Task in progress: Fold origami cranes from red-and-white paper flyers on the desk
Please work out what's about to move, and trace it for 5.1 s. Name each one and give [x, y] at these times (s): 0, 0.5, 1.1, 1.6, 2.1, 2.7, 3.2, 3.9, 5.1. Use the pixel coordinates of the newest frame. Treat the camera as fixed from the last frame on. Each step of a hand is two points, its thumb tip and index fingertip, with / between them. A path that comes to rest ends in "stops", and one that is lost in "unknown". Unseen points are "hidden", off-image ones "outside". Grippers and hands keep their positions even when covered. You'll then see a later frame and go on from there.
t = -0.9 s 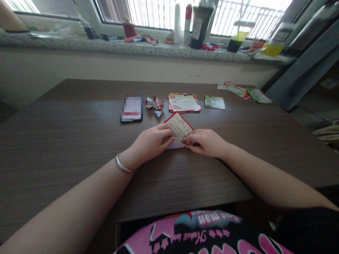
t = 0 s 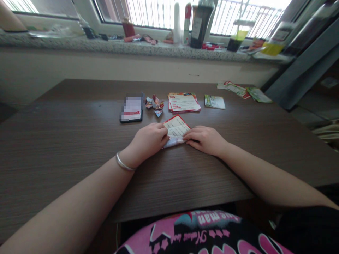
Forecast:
red-and-white paper flyer sheet: [175, 132] [175, 131] [174, 131] [177, 127] [176, 124] [176, 124] [176, 124] [173, 122] [174, 122]
left hand: [169, 136]/[164, 139] [169, 136]/[165, 138] [168, 134]/[164, 137] [172, 141]/[175, 137] [169, 138]/[172, 134] [168, 139]/[169, 135] [172, 140]/[175, 133] [174, 142]/[175, 133] [175, 142]/[177, 132]
right hand: [188, 142]/[184, 142] [187, 141]/[184, 141] [187, 141]/[183, 140] [188, 138]/[185, 137] [187, 136]/[184, 135] [187, 136]/[184, 136] [189, 135]/[187, 135] [191, 131]/[190, 132] [194, 132]/[193, 134]

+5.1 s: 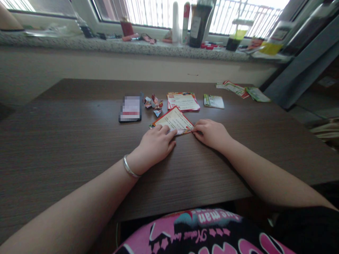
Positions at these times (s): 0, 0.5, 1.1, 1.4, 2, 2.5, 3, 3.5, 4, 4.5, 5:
red-and-white paper flyer sheet: [174, 122] [174, 122] [174, 122] [174, 121] [173, 121] [173, 120] [174, 122] [177, 122] [178, 122] [179, 124] [182, 128]
left hand: [175, 142]/[177, 132] [175, 143]/[177, 132] [176, 143]/[177, 132] [176, 142]/[177, 131] [180, 145]/[182, 131] [178, 144]/[180, 134] [162, 144]/[167, 142] [168, 143]/[172, 136] [170, 143]/[175, 136] [164, 140]/[165, 139] [165, 140]/[163, 139]
right hand: [194, 132]/[193, 133] [198, 132]/[197, 133] [202, 127]/[201, 128] [190, 134]/[185, 133] [188, 136]/[185, 134] [188, 136]/[185, 135] [189, 137]/[186, 135] [188, 141]/[180, 137] [192, 137]/[187, 137] [203, 137]/[200, 139] [207, 129]/[203, 132]

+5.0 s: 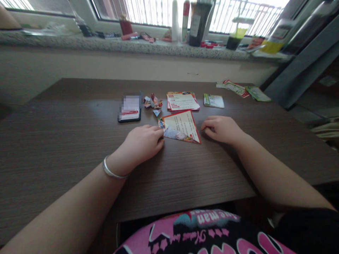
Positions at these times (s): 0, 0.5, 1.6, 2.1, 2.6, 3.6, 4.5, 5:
red-and-white paper flyer sheet: [181, 128] [181, 137] [179, 138] [180, 137] [185, 132] [194, 129] [195, 125] [196, 124]
left hand: [163, 139]/[162, 139] [170, 139]/[170, 135] [173, 149]/[177, 132] [177, 157]/[179, 133] [175, 146]/[174, 142] [179, 157]/[185, 137] stops
right hand: [207, 129]/[203, 131] [197, 129]/[190, 125] [192, 154]/[185, 141] [190, 149]/[188, 147] [191, 142]/[195, 144] [198, 130]/[202, 132] [189, 135]/[191, 133] [188, 134]/[191, 135]

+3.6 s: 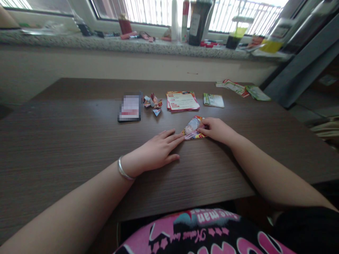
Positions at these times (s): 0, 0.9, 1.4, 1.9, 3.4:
left hand: [180, 157]/[186, 138] [179, 156]/[187, 139] [179, 156]/[186, 140] [180, 156]/[185, 139] [175, 146]/[182, 142]
right hand: [198, 130]/[202, 133] [190, 135]/[191, 134] [188, 135]/[192, 135] stops

